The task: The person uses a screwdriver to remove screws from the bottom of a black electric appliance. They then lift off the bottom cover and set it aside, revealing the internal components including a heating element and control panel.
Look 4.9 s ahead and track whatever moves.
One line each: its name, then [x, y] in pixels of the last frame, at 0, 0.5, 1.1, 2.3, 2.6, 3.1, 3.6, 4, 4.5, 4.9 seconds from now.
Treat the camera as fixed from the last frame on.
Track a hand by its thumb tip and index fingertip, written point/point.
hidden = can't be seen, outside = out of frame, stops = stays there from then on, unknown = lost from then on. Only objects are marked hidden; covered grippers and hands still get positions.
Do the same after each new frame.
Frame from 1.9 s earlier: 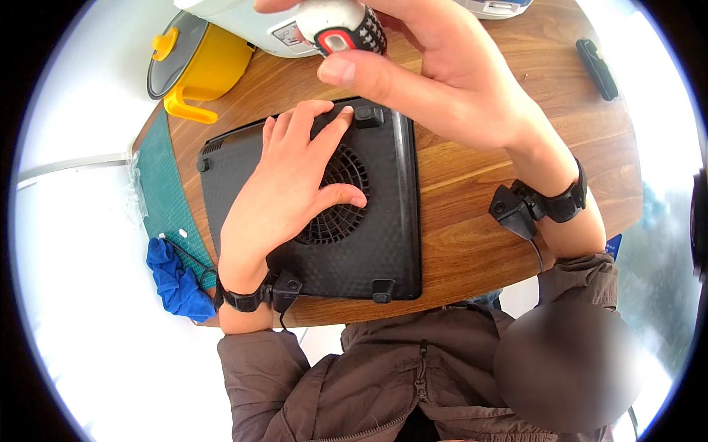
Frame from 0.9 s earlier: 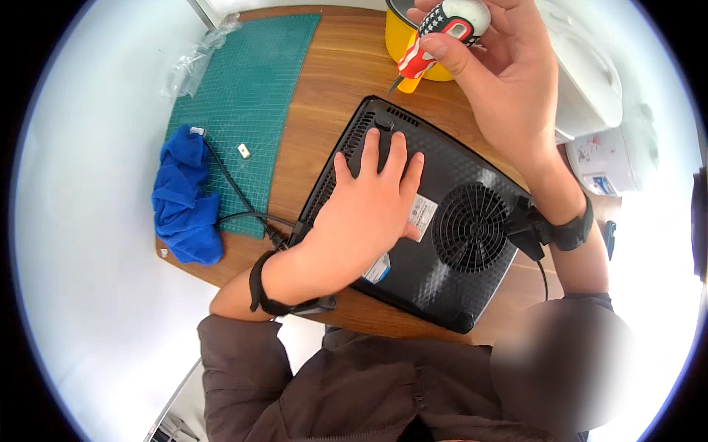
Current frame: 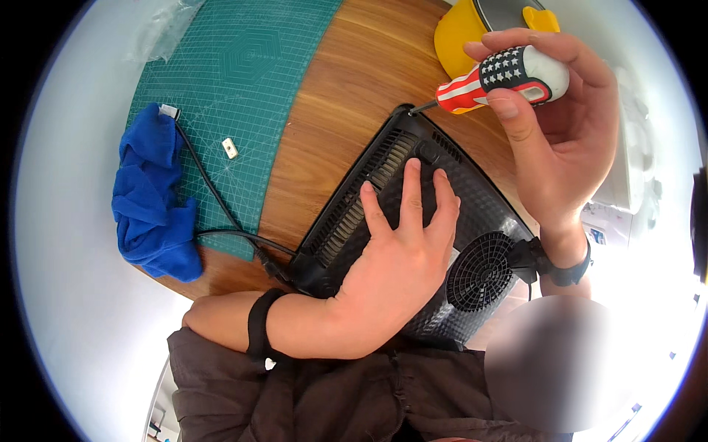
stars-and-stripes screwdriver: [482, 85] [488, 90] [479, 87] [472, 83] [471, 85] [473, 97] [348, 331] [311, 335] [285, 358] [272, 391]
left hand: [420, 266]/[445, 198] [420, 264]/[444, 198] [415, 232]/[428, 184] [398, 151]/[407, 107] [396, 147]/[409, 104] [407, 135]/[413, 90] [409, 138]/[419, 91] [406, 129]/[422, 93] unknown
right hand: [502, 89]/[535, 29] [505, 102]/[545, 43] [495, 86]/[518, 45] [505, 78]/[506, 11] [500, 67]/[503, 5] [498, 59]/[516, 13] [409, 347]/[367, 344] [355, 343]/[303, 333] [319, 358]/[279, 369] [282, 391]/[264, 394]

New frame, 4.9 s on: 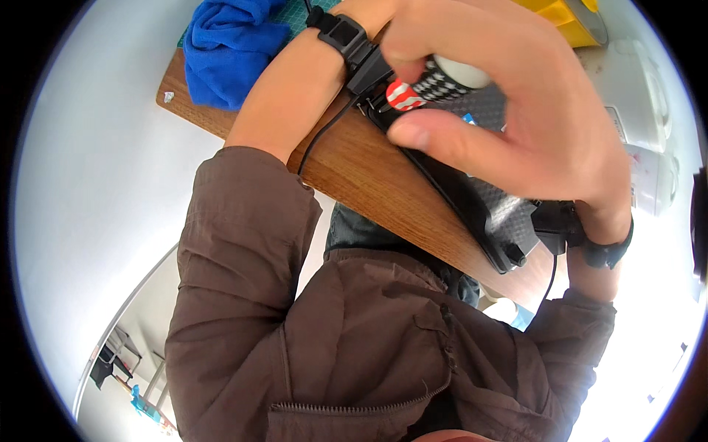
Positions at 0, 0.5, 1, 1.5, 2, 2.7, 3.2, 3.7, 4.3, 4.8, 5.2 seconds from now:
stars-and-stripes screwdriver: [423, 86] [464, 96] [427, 89] [460, 103] [488, 94] [499, 72] [474, 88] [475, 96] [597, 133] [587, 222] [588, 230]
black induction cooker: [487, 127] [487, 127] [487, 127] [487, 127] [487, 127] [487, 127] [487, 127] [487, 127] [487, 127] [488, 139] [492, 142]
right hand: [421, 115]/[421, 72] [440, 83]/[412, 31] [434, 66]/[415, 28] [444, 90]/[419, 45] [455, 94]/[426, 41] [461, 84]/[435, 23] [449, 92]/[418, 25] [458, 92]/[429, 14] [638, 162]/[634, 132] [591, 239]/[590, 232] [590, 242]/[590, 234]

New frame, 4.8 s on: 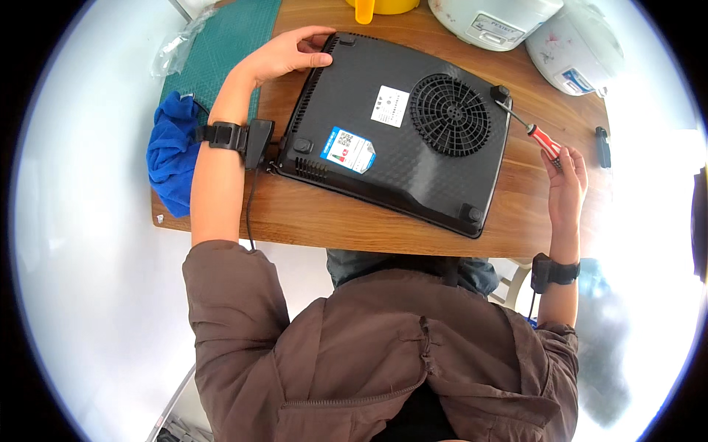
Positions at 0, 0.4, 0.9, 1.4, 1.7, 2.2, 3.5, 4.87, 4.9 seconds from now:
stars-and-stripes screwdriver: [541, 138] [552, 145] [558, 149] stops
black induction cooker: [396, 130] [418, 136] [429, 135] [432, 133] [436, 135] [421, 138] [432, 110] outside outside
left hand: [332, 59]/[336, 32] [333, 63]/[316, 46] [347, 65]/[313, 57] [349, 62]/[310, 58] [350, 51]/[312, 66] [360, 51]/[324, 69] [349, 31]/[339, 13] outside outside
right hand: [566, 152]/[564, 147] [571, 156]/[568, 149] [560, 165]/[568, 157] [557, 162]/[569, 145] [529, 153]/[530, 143] [499, 146]/[499, 139] [506, 138]/[525, 104] [526, 80]/[565, 44] [525, 80]/[565, 44]

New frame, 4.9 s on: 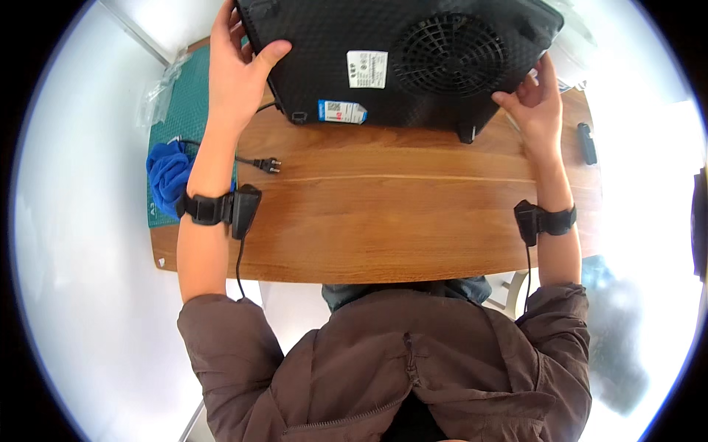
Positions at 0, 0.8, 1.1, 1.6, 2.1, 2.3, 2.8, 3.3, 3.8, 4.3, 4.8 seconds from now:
black induction cooker: [398, 64] [394, 53] [388, 55] [393, 62] [396, 63] [394, 62] [395, 60] [406, 125] [389, 152] [385, 155] [390, 158]
left hand: [290, 35]/outside [287, 62]/[222, 14] [264, 49]/[215, 11] [197, 10]/outside [196, 14]/outside [185, 28]/[221, 3] [201, 14]/outside [274, 7]/[307, 27] [334, 82]/[308, 88] [329, 77]/[291, 87] [291, 107]/[285, 98]
right hand: [492, 92]/[531, 45] [574, 53]/[557, 32] [574, 57]/[563, 39] [579, 65]/[570, 47] [577, 58]/[558, 31] [573, 58]/[550, 32] [554, 58]/[539, 39] [541, 86]/[517, 84] [492, 99]/[481, 117] [474, 101]/[489, 121] [483, 160]/[489, 134]

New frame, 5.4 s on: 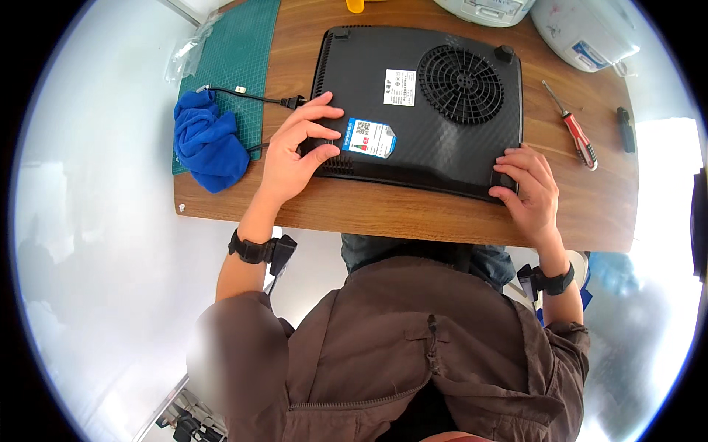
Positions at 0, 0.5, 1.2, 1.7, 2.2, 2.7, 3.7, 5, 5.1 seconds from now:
stars-and-stripes screwdriver: [573, 127] [573, 127] [573, 127] [573, 127] [573, 127] [577, 124] [259, 171] [209, 205] [209, 205]
left hand: [341, 153]/[337, 139] [341, 139]/[329, 118] [331, 124]/[331, 86] [310, 115]/[319, 79] [297, 115]/[316, 85] [365, 185]/[325, 92] [258, 129]/[313, 90] [263, 133]/[312, 108] [262, 129]/[315, 106]
right hand: [493, 191]/[501, 168] [489, 193]/[499, 171] [489, 194]/[501, 171] [498, 184]/[509, 165] [496, 186]/[505, 168] [570, 134]/[581, 117] [312, 137]/[287, 107] [252, 177]/[222, 149] [253, 175]/[217, 150]

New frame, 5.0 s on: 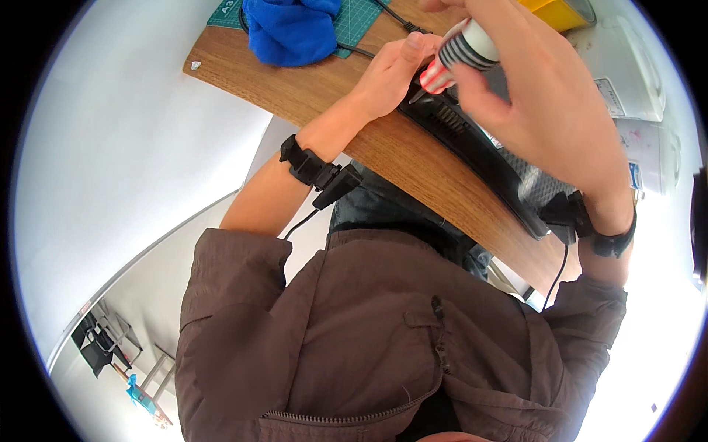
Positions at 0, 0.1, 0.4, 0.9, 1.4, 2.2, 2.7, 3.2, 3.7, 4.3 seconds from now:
stars-and-stripes screwdriver: [449, 65] [452, 66] [461, 60] [477, 62] [510, 72] [598, 100] [631, 236] [596, 235] [595, 235] [605, 239]
left hand: [417, 38]/[457, 56] [418, 34]/[460, 57] [418, 37]/[454, 53] [415, 35]/[449, 60] [416, 81]/[454, 55] [427, 66]/[434, 53] [607, 181]/[606, 171] [592, 173]/[594, 167] [617, 166]/[620, 152] [484, 99]/[468, 38]
right hand: [451, 78]/[444, 21] [458, 78]/[446, 17] [445, 72]/[430, 2] [488, 62]/[434, 5] [515, 78]/[475, 17] [592, 113]/[620, 64] [628, 254]/[629, 241] [584, 243]/[594, 246] [578, 239]/[600, 239] [529, 228]/[580, 201]

